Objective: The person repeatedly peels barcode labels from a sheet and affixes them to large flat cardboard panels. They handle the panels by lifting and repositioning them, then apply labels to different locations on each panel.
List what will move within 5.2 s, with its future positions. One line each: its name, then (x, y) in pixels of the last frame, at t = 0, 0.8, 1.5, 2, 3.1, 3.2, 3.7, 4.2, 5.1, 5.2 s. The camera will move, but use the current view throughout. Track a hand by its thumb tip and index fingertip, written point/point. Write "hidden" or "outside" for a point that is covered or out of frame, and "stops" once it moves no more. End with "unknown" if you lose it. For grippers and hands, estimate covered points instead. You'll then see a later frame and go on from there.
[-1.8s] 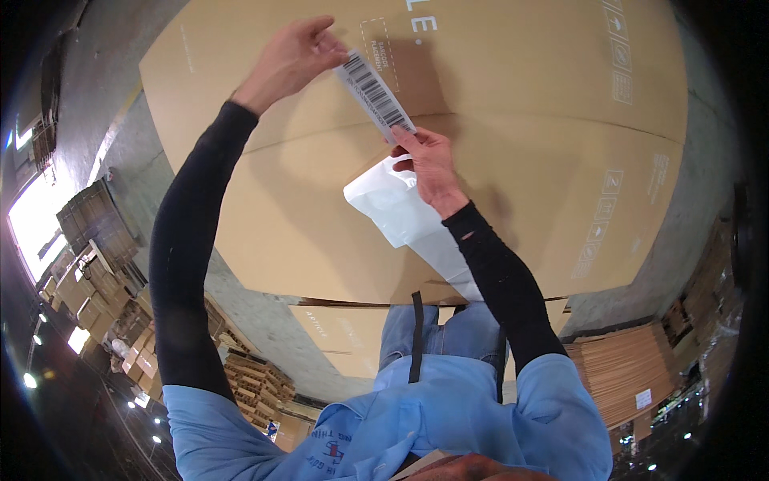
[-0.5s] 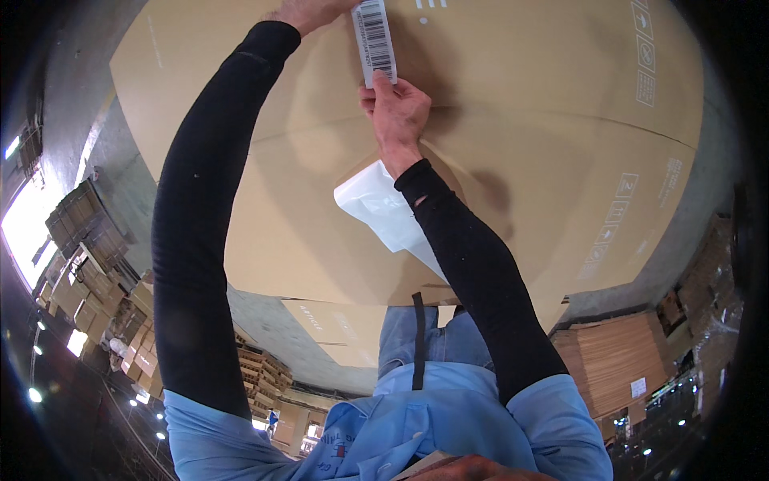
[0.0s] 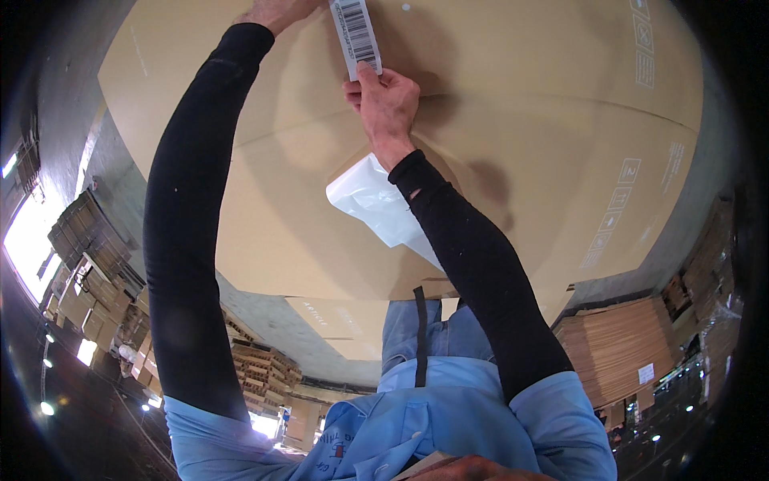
long white label backing sheet: (382, 209) (382, 209) (382, 209) (382, 209) (382, 209) (382, 209) (382, 209) (373, 248) (413, 280) (412, 276)
white barcode label: (356, 32) (357, 33) (355, 34) (356, 45) (357, 42) (359, 49) stops
left hand: outside outside outside (361, 49)/(349, 29) outside (392, 15)/outside (330, 197)/(309, 174) (312, 215)/(323, 199) (336, 265)/(309, 270) (333, 261)/(306, 266)
right hand: (359, 65)/(353, 78) (359, 62)/(352, 73) (363, 61)/(354, 77) (363, 62)/(358, 71) (517, 73)/(530, 60) (517, 71)/(530, 58) (483, 82)/(503, 62) (391, 271)/(372, 235) (455, 327)/(444, 302) (452, 321)/(444, 305)

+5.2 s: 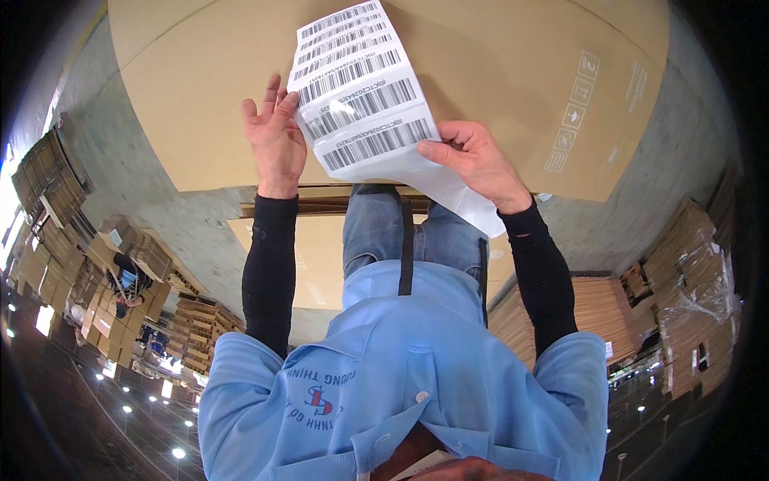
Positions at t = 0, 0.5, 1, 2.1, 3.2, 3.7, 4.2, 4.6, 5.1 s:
long white label backing sheet: (375, 120) (383, 118) (367, 135) (366, 74) (401, 124) stops
white barcode label: (376, 142) hidden hidden hidden (579, 182) (608, 205) (613, 161) stops
left hand: (291, 96)/(261, 106) (388, 146)/(371, 135) (370, 145)/(369, 140) (306, 72)/(332, 58) (552, 161)/(551, 91) (593, 160)/(592, 152) (612, 128)/(612, 114) (607, 119)/(608, 110) (608, 119)/(609, 110)
right hand: (421, 153)/(411, 144) (412, 159)/(401, 146) (395, 169)/(385, 146) (405, 120)/(460, 85) (568, 182)/(559, 176) (579, 203)/(579, 190) (592, 170)/(591, 168) (591, 161)/(590, 163) (588, 158)/(588, 161)

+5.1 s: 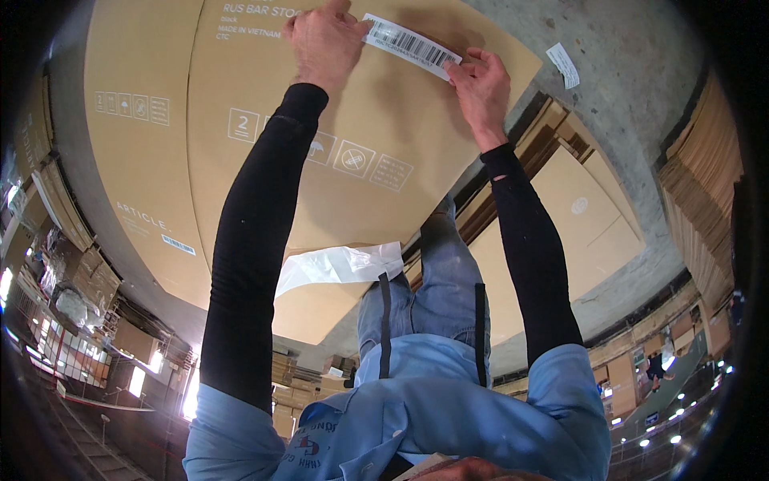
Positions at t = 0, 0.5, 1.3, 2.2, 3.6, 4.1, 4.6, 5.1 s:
large flat cardboard panel: (250, 154) (250, 154) (250, 154) (250, 154) (266, 190) (245, 203) (226, 190) (194, 279)
long white label backing sheet: (330, 265) (330, 265) (330, 265) (330, 265) (326, 294) (318, 314) (301, 306) (274, 411)
white barcode label: (412, 47) (412, 44) (412, 42) (365, 78) (365, 78) (365, 78) (365, 78) hidden
left hand: (366, 24)/(350, 20) (390, 47)/(373, 34) (428, 96)/(413, 63) (364, 224)/(331, 228) (337, 317)/(321, 305) (313, 324)/(308, 319) (295, 321)/(295, 315) (276, 420)/(269, 415)
right hand: (446, 65)/(465, 55) (449, 64)/(470, 57) (485, 65)/(503, 59) (501, 127)/(517, 118) (449, 224)/(457, 188) (415, 220)/(414, 199) (337, 281)/(314, 283) (278, 444)/(267, 438)

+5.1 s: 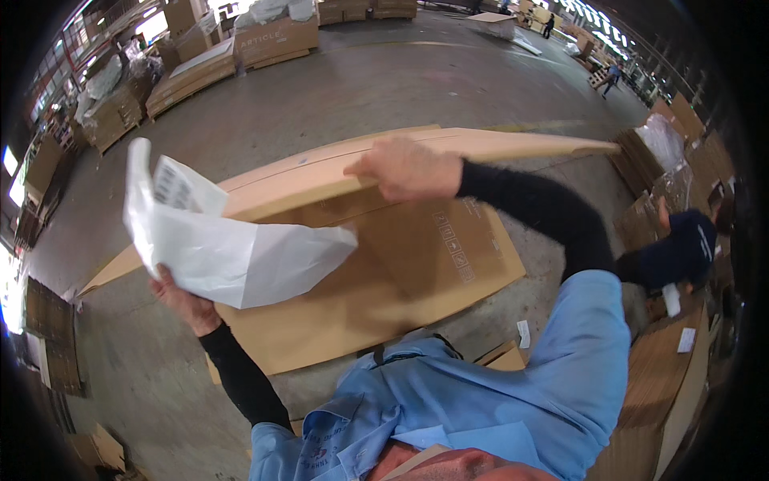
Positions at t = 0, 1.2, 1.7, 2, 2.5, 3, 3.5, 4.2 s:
large flat cardboard panel: (342, 168) (321, 223) (293, 259) stops
long white label backing sheet: (222, 247) (213, 290) (328, 332) (314, 322) (333, 307) (351, 281) (329, 287) (302, 298)
left hand: (159, 267)/(160, 256) (170, 310)/(169, 302) (285, 340)/(277, 329) (288, 338)/(281, 337) (291, 312)/(284, 299) (325, 283)/(308, 278) (342, 275)/(325, 275) (308, 285)/(296, 295)
right hand: (382, 181)/(361, 176) (316, 152)/(313, 135) (313, 277)/(310, 279) (336, 254)/(323, 271) (355, 279)/(342, 265) (369, 268)/(359, 268) (342, 288)/(332, 280) (313, 299)/(307, 285)

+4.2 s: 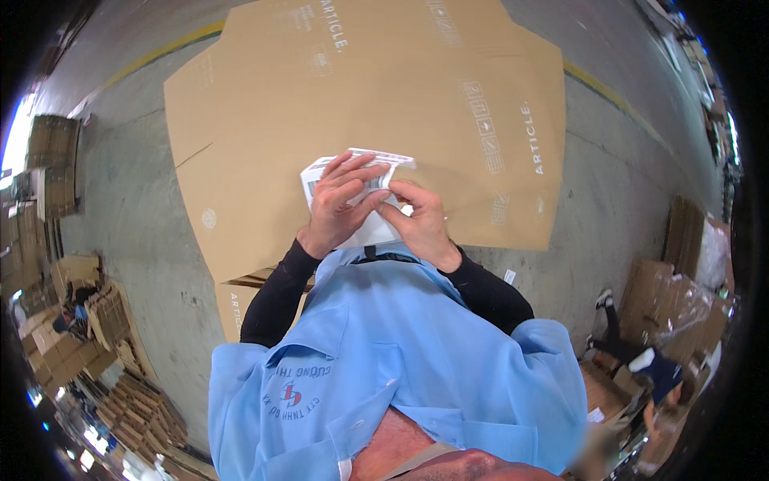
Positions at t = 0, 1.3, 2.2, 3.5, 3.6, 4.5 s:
long white label backing sheet: (367, 192) (378, 215) (390, 216) (388, 181) (390, 178) (398, 150)
white barcode label: (351, 184) (351, 184) (374, 200) (273, 162) (253, 161) (371, 164)
left hand: (382, 192)/(366, 196) (382, 211)/(359, 225) (385, 207)/(383, 205) (232, 184)/(231, 202) (224, 185)/(223, 203) (313, 163)/(296, 146)
right hand: (380, 206)/(380, 187) (385, 222)/(385, 211) (392, 225)/(389, 208) (427, 189)/(431, 172) (429, 181)/(442, 164) (347, 171)/(340, 171)

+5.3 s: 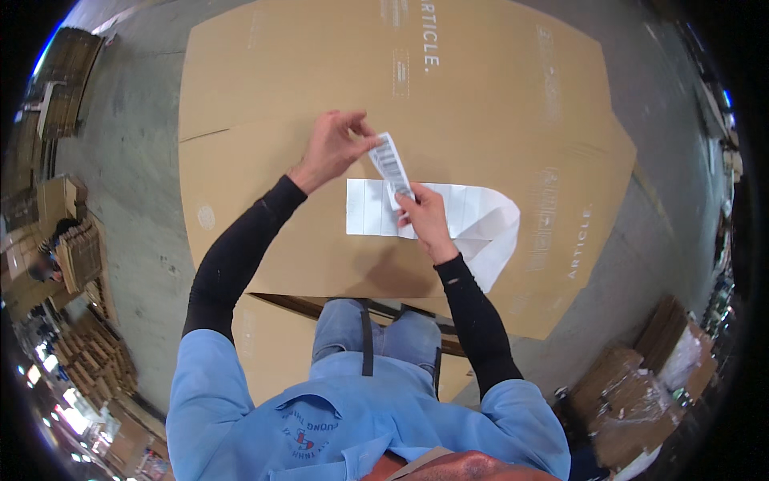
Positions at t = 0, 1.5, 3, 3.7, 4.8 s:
white barcode label: (392, 171) (399, 71) (403, 65) (409, 61) (409, 61)
left hand: (377, 139)/(357, 138) (400, 50)/(388, 45) (383, 93)/(385, 88) (391, 132)/(381, 116) (330, 209)/(317, 200)
right hand: (395, 195)/(393, 185) (398, 90)/(409, 93) (405, 88)/(415, 92) (468, 102)/(473, 106) (463, 164)/(481, 142)

